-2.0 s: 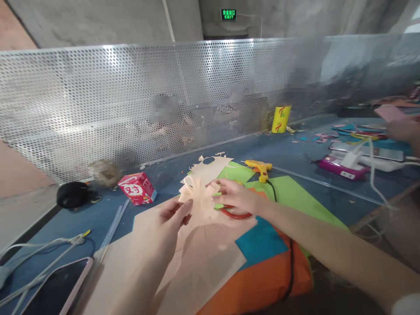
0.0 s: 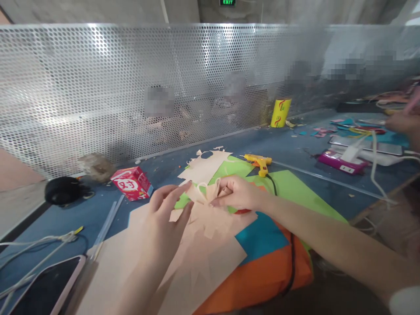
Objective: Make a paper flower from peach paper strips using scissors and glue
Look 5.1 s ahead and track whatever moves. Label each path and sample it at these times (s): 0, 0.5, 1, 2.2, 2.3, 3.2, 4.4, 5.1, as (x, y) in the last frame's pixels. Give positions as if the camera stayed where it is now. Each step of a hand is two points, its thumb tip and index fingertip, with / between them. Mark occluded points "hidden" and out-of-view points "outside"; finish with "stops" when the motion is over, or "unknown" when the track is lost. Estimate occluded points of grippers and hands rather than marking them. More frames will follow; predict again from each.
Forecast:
peach paper flower: (206, 208) (207, 208) (206, 211) (214, 213) (214, 213) (212, 189) (203, 209) (204, 208)
left hand: (187, 202)/(189, 185) (193, 205)/(195, 203) (196, 206)/(196, 205) (199, 199)/(199, 211) (199, 198)/(200, 208) (186, 199)/(187, 198) (188, 199)/(188, 215) (188, 201)/(192, 205)
right hand: (210, 207)/(218, 201) (210, 204)/(215, 200) (210, 207)/(212, 203) (210, 204)/(215, 206) (210, 203)/(218, 204) (223, 182)/(224, 182) (212, 192)/(206, 200) (213, 191)/(210, 197)

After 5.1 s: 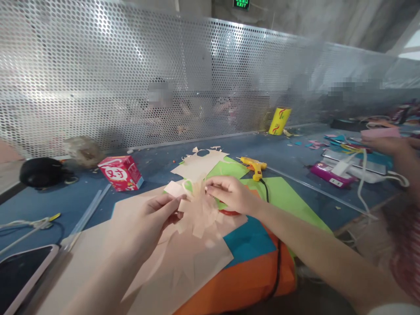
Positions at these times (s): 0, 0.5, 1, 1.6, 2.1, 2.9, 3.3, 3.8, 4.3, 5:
peach paper flower: (195, 206) (195, 198) (195, 205) (203, 213) (204, 208) (193, 200) (189, 199) (192, 193) (194, 189) (198, 186)
left hand: (180, 197)/(183, 202) (176, 193)/(170, 171) (192, 204)/(194, 213) (199, 214)/(206, 218) (197, 204)/(198, 191) (183, 195)/(182, 185) (177, 189)/(174, 187) (175, 189)/(174, 185) (180, 191)/(178, 190) (172, 190)/(179, 182)
right hand: (206, 189)/(203, 195) (207, 197)/(204, 182) (203, 198)/(205, 195) (204, 200)/(208, 197) (204, 200)/(208, 194) (203, 201)/(205, 197) (203, 199)/(204, 193) (208, 190)/(206, 180) (209, 181)/(208, 183) (217, 192)/(206, 195)

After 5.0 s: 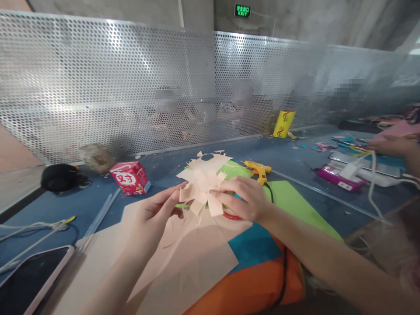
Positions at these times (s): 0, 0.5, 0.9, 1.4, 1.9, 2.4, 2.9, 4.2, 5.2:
peach paper flower: (203, 190) (201, 197) (180, 186) (190, 189) (191, 191) (188, 184) (182, 180) (190, 186) (192, 187)
yellow hot glue gun: (259, 169) (259, 169) (259, 169) (256, 167) (256, 169) (251, 141) (235, 160) (227, 173) (227, 171)
left hand: (178, 194)/(185, 186) (181, 195)/(181, 187) (167, 184)/(162, 177) (171, 187)/(168, 176) (169, 191)/(167, 182) (161, 193)/(159, 188) (158, 189)/(155, 183) (171, 191)/(168, 187) (173, 193)/(170, 188)
right hand: (221, 196)/(211, 199) (216, 206)/(210, 204) (225, 187)/(222, 183) (254, 171)/(262, 171) (253, 177)/(257, 174) (249, 157)/(244, 151) (239, 182)/(233, 182) (239, 187)/(236, 190) (240, 185)/(237, 186)

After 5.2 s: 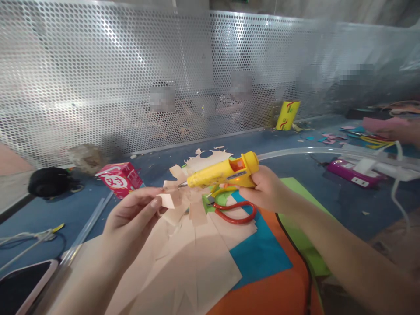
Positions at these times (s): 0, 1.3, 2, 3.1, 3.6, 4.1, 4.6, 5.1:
peach paper flower: (185, 192) (184, 191) (181, 188) (203, 204) (203, 205) (198, 212) (195, 213) (196, 209)
yellow hot glue gun: (226, 171) (225, 174) (247, 159) (252, 170) stops
left hand: (162, 201)/(159, 194) (161, 199)/(159, 192) (157, 198)/(153, 188) (185, 200)/(183, 192) (188, 202)/(183, 195) (189, 204)/(186, 196) (189, 201)/(187, 194) (183, 203)/(182, 197)
right hand: (241, 186)/(238, 188) (243, 190)/(230, 187) (248, 173)/(252, 174) (214, 199)/(214, 192) (214, 198)/(215, 193) (207, 216)/(195, 201) (200, 225)/(191, 197) (210, 216)/(203, 170)

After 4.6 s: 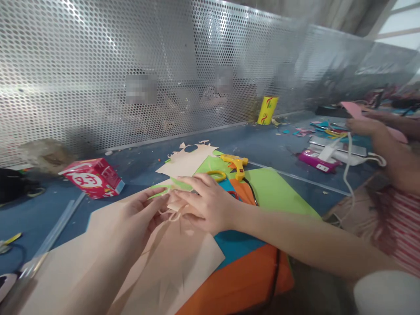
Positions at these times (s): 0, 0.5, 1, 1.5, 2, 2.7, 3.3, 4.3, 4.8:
peach paper flower: (178, 207) (179, 202) (178, 203) (181, 205) (184, 214) (181, 199) (181, 200) (175, 200) (164, 190)
left hand: (171, 195)/(169, 189) (166, 197)/(164, 192) (164, 198)/(164, 194) (168, 213)/(172, 184) (169, 214)/(180, 204) (174, 200)/(173, 195) (173, 200)/(172, 196) (166, 196)/(163, 199) (154, 191)/(154, 198)
right hand: (184, 218)/(174, 192) (193, 208)/(184, 163) (198, 178)/(185, 177) (197, 180)/(191, 179) (197, 180)/(196, 180) (197, 183)/(195, 184) (196, 185)/(195, 187) (214, 166)/(231, 179) unknown

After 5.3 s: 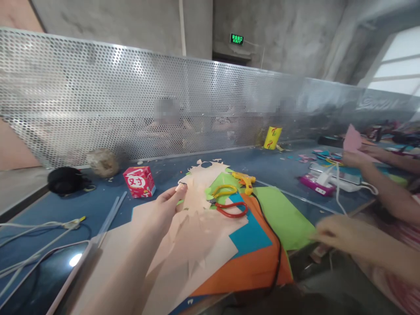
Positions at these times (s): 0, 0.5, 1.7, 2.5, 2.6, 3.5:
peach paper flower: (196, 190) (192, 187) (203, 185) (201, 188) (200, 191) (201, 198)
left hand: (187, 186)/(187, 192) (185, 187)/(187, 190) (118, 178)/(118, 175) (195, 192)/(193, 194) (192, 190)/(191, 194) (194, 199)/(192, 206)
right hand: (300, 230)/(325, 244) (197, 196)/(196, 177) (208, 186)/(211, 184) (206, 191)/(210, 187) (204, 194)/(208, 190) (204, 195)/(207, 198)

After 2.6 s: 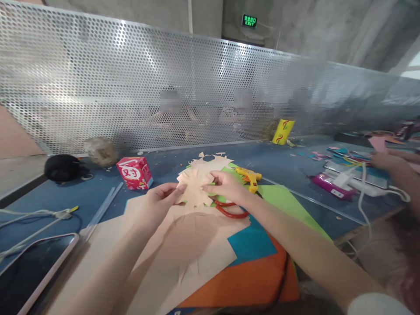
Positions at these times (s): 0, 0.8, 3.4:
left hand: (187, 186)/(187, 189) (190, 196)/(187, 204) unknown
right hand: (201, 191)/(205, 186) (201, 192)/(204, 196) (209, 182)/(206, 173)

